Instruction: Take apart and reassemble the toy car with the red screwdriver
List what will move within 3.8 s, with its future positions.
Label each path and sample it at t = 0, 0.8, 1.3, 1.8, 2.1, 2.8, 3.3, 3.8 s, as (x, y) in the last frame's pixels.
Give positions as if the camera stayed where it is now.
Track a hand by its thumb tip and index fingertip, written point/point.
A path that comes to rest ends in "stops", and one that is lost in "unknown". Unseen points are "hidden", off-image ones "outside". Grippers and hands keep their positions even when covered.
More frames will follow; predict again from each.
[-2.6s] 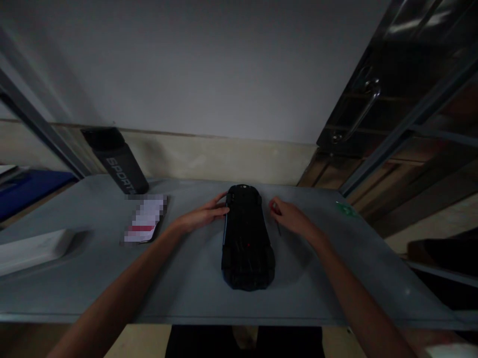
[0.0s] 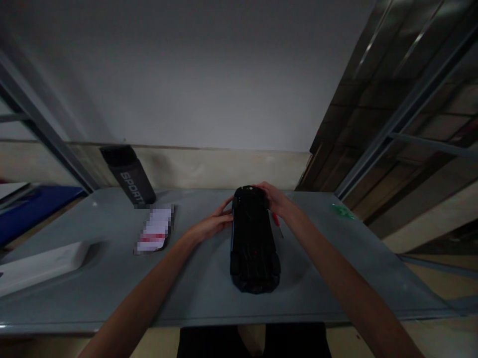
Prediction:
black toy car chassis: (254, 240) (254, 244) (256, 244) (261, 243) (267, 240) (294, 237) (301, 241) (298, 241)
right hand: (253, 186)/(248, 194) (228, 237)/(219, 209) (236, 233)/(224, 205) (245, 227)/(235, 199) (258, 222)/(247, 194) (293, 219)/(280, 199) (307, 226)/(294, 212) (304, 229)/(300, 211)

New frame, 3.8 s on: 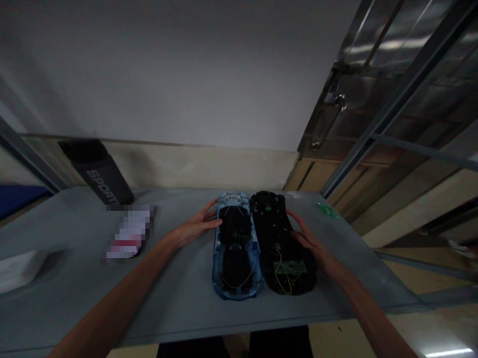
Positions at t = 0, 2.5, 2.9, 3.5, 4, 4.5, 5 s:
right hand: (289, 231)/(286, 212) (280, 224)/(272, 230) (280, 225)/(273, 230) unknown

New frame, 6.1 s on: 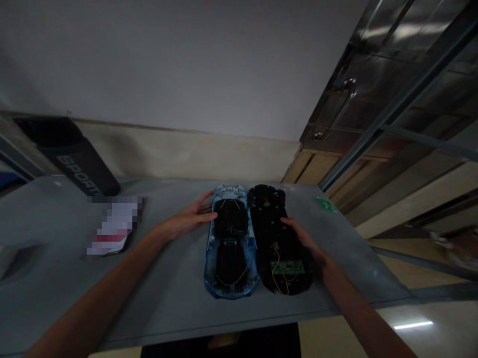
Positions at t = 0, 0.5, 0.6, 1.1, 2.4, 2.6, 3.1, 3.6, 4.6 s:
black toy car chassis: (278, 240) (278, 238) (279, 237) (287, 225) (287, 228) (250, 232) (234, 241) stops

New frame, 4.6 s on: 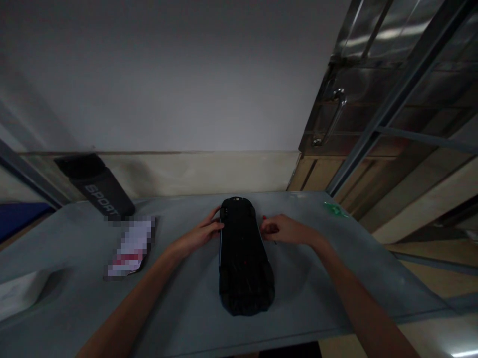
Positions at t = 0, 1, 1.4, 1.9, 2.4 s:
right hand: (263, 237)/(264, 239) (264, 240)/(264, 242) (256, 233)/(257, 236) (255, 236)/(256, 232) (253, 230)/(258, 227)

